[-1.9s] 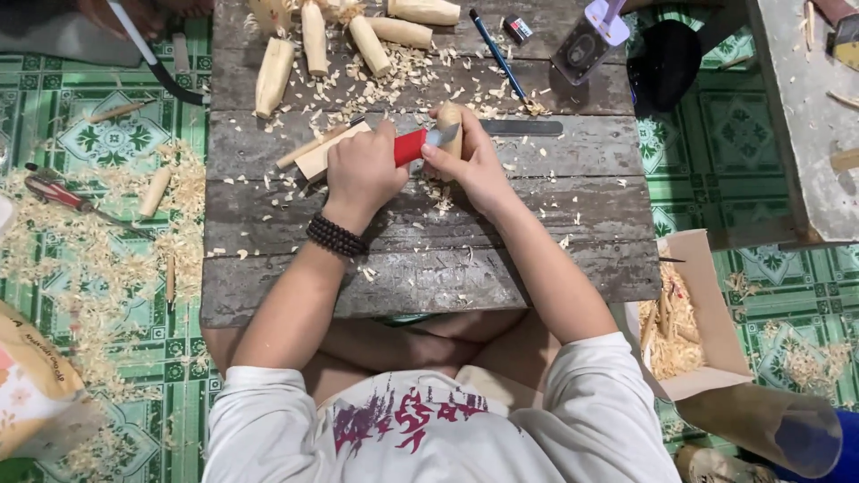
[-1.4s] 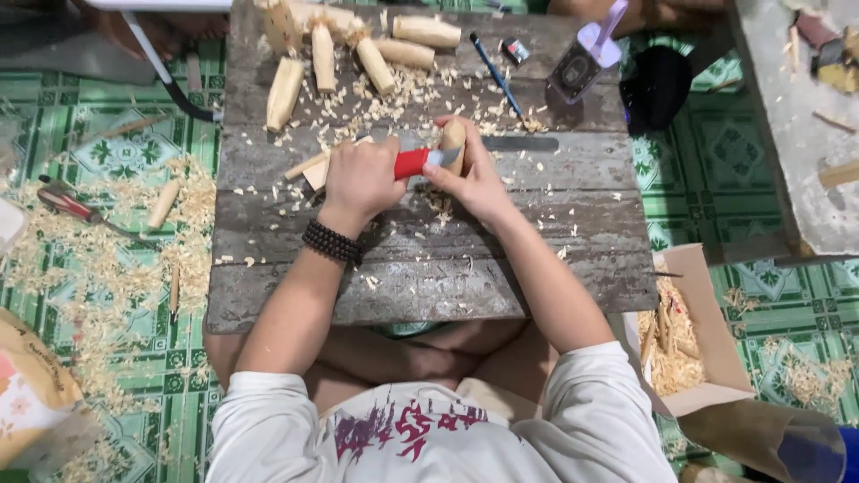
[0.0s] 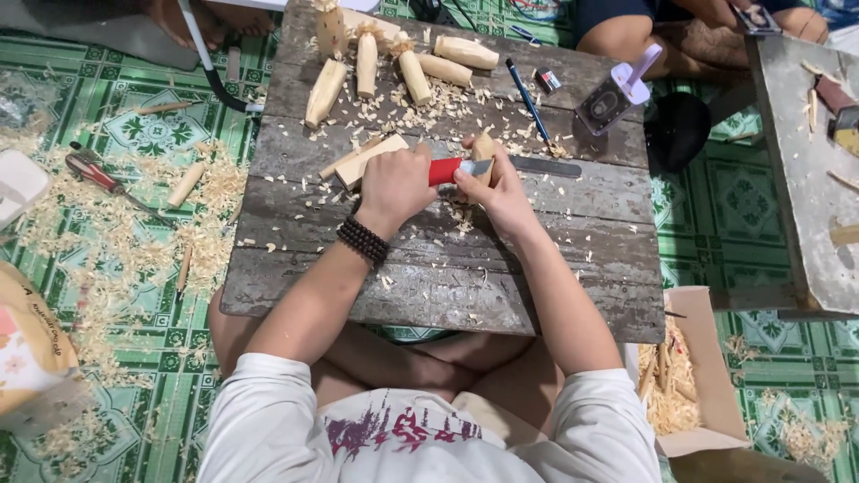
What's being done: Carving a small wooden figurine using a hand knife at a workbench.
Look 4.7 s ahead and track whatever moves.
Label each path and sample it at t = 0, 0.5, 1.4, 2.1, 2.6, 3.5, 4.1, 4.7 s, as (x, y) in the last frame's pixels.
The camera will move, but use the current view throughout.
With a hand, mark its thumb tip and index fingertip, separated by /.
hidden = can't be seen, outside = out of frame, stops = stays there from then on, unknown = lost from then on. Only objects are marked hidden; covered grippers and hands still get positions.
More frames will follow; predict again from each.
red-handled carving knife: (446, 170) (444, 170) (425, 156) (450, 170) (446, 170) (446, 167) (447, 175) (446, 162)
left hand: (427, 181)/(414, 169) (422, 178)/(412, 166) (454, 169)/(438, 182) (435, 187)/(423, 173) (418, 170)/(418, 161) (421, 174)/(414, 162) (427, 185)/(422, 168) (431, 175)/(420, 163)
right hand: (453, 174)/(464, 144) (460, 160)/(467, 159) (479, 153)/(473, 130) (461, 177)/(469, 135) (462, 158)/(469, 156) (453, 168)/(468, 153) (440, 187)/(464, 148) (443, 168)/(468, 151)

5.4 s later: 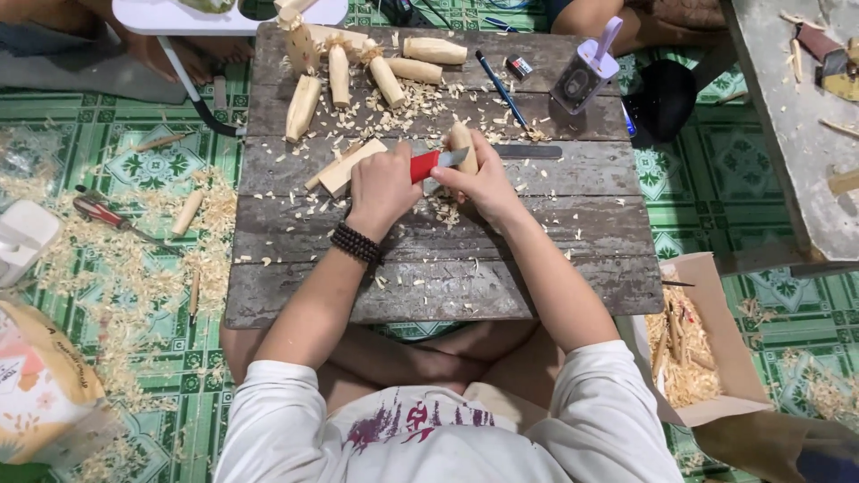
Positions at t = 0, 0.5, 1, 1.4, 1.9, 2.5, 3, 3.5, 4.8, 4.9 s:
red-handled carving knife: (424, 165) (426, 170) (425, 164) (422, 155) (423, 163) (421, 162) (419, 156) (427, 171) (408, 164) (408, 172)
tapered wooden figurine blank: (462, 149) (458, 155) (459, 152) (455, 157) (458, 156) (454, 155) (446, 160) (449, 159) (454, 145) (450, 150)
left hand: (412, 178)/(401, 166) (408, 183)/(400, 168) (410, 179)/(397, 165) (411, 158)/(398, 153) (406, 176)/(398, 162) (406, 169)/(390, 162) (411, 176)/(395, 166) (408, 181)/(400, 169) (405, 171)/(393, 164) (405, 171)/(392, 173)
right hand: (431, 171)/(449, 142) (419, 178)/(440, 133) (421, 170)/(447, 134) (432, 156)/(443, 132) (437, 167)/(438, 138) (421, 172)/(444, 135) (418, 167)/(436, 143) (414, 178)/(437, 142) (417, 165)/(445, 121) (417, 163)/(444, 119)

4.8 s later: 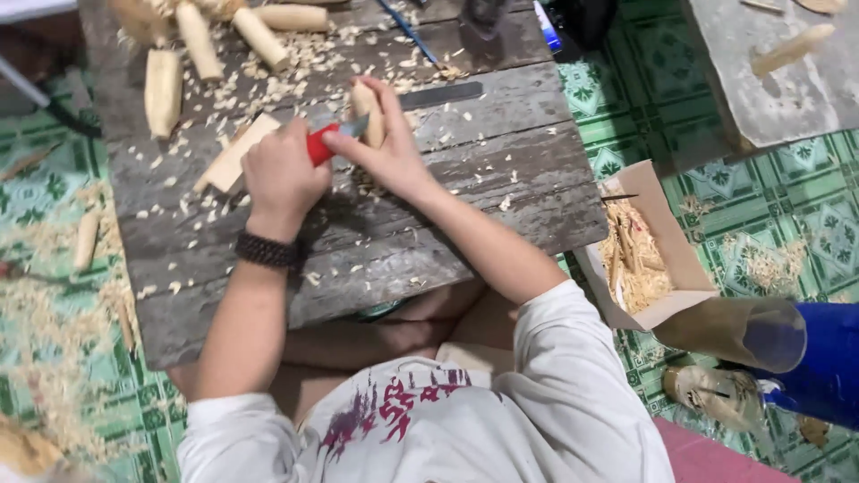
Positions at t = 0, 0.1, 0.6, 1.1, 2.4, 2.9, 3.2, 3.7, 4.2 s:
red-handled carving knife: (322, 142) (325, 152) (318, 149) (318, 140) (323, 142) (321, 149) (324, 143) (331, 142) (340, 150)
tapered wooden figurine blank: (368, 114) (365, 120) (365, 119) (365, 118) (366, 127) (366, 127) (365, 128) (370, 134) (372, 135)
right hand: (329, 146)/(351, 86) (329, 144)/(349, 84) (333, 143)/(353, 92) (330, 153)/(346, 90) (331, 158)/(349, 99) (332, 165)/(349, 102) (332, 159)/(351, 98) (344, 160)/(347, 111) (340, 165)/(349, 116)

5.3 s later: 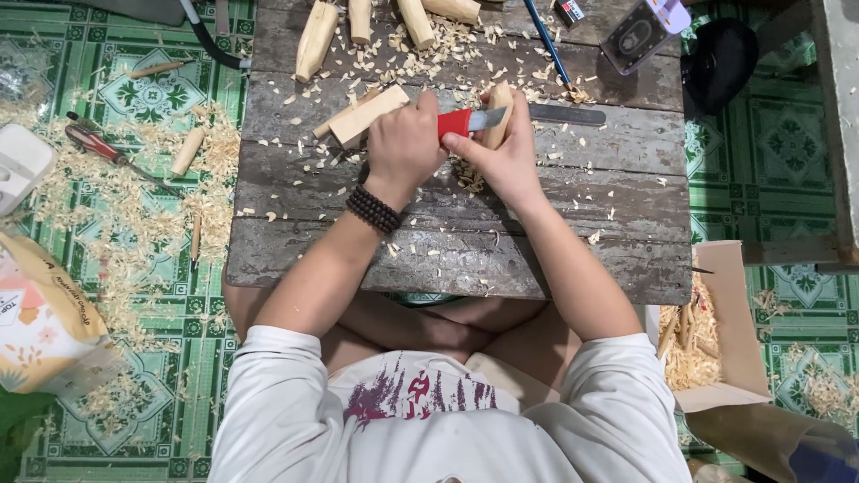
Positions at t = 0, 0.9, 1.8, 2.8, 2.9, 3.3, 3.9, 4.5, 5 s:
red-handled carving knife: (454, 125) (456, 113) (447, 119) (442, 110) (446, 116) (453, 127) (452, 122) (664, 33) (453, 102)
tapered wooden figurine blank: (497, 115) (494, 122) (491, 111) (503, 107) (506, 108) (500, 110) (509, 97) (506, 99) (503, 101)
left hand: (437, 115)/(422, 116) (451, 124)/(437, 123) (427, 129)/(424, 113) (423, 122)/(418, 111) (425, 129)/(420, 112) (441, 125)/(424, 115) (443, 140)/(433, 127) (666, 73)/(661, 38) (480, 109)/(472, 104)
right hand: (447, 143)/(482, 97) (464, 114)/(484, 96) (468, 127)/(468, 86) (464, 126)/(489, 87) (462, 133)/(488, 82) (453, 136)/(488, 79) (504, 87)/(503, 74) (509, 91)/(514, 78) (487, 96)/(500, 75)

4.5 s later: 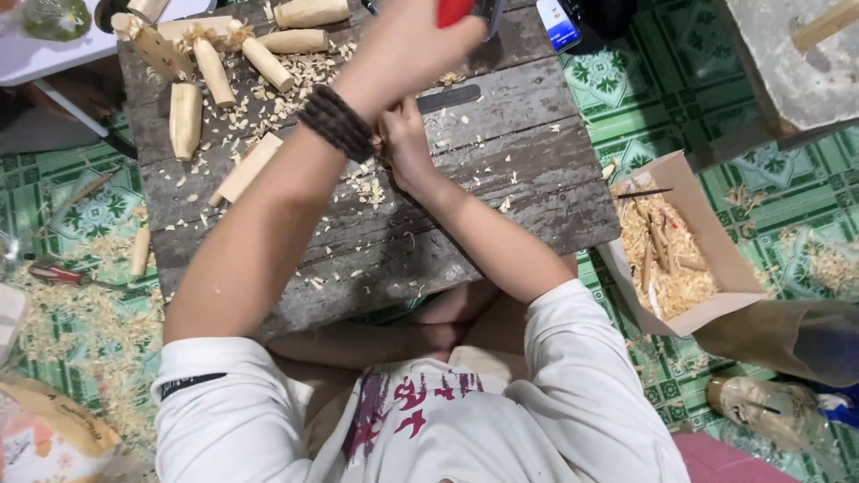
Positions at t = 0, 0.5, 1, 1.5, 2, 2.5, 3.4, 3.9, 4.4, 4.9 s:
red-handled carving knife: (454, 11) (307, 140) (327, 147) (305, 136) (311, 133) (338, 150) stops
tapered wooden figurine blank: (360, 117) (359, 120) (357, 124) (365, 104) (356, 127) (353, 130) (354, 129) (352, 134) stops
left hand: (471, 46)/(458, 15) (333, 137)/(328, 134) (341, 146)/(332, 131) (316, 145)/(299, 108) (327, 136)/(299, 129) (328, 164)/(315, 148) (330, 157)/(317, 149) (330, 164)/(318, 150) (329, 156)/(317, 151) (337, 159)/(324, 157)
right hand: (379, 102)/(380, 88) (340, 122)/(347, 97) (338, 124)/(340, 103) (348, 107)/(349, 100) (332, 166)/(329, 117) (326, 170)/(333, 126) (323, 157)/(341, 114) (326, 171)/(338, 112) (325, 165)/(338, 115) (320, 163)/(335, 118)

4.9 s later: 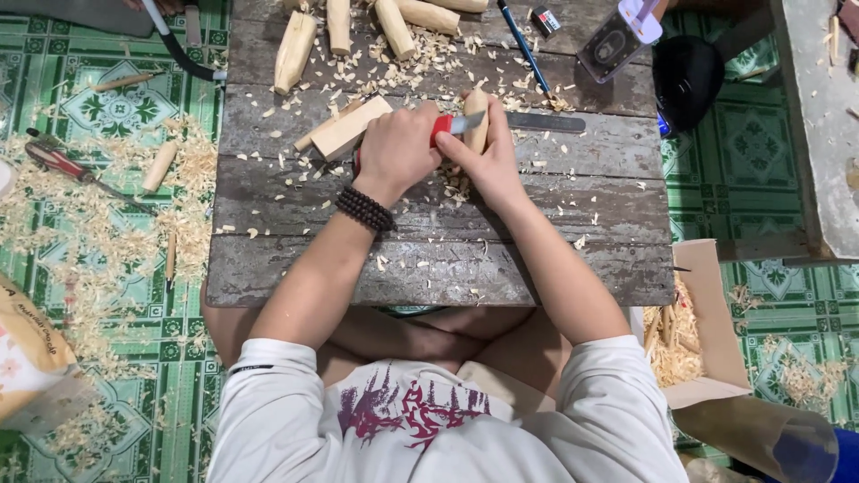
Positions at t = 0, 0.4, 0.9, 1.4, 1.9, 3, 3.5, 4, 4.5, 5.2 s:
right hand: (439, 134)/(464, 96) (435, 137)/(467, 96) (432, 133)/(465, 102) (433, 136)/(466, 94) (426, 134)/(456, 99) (429, 130)/(475, 89) (435, 130)/(483, 87) (435, 130)/(478, 88) stops

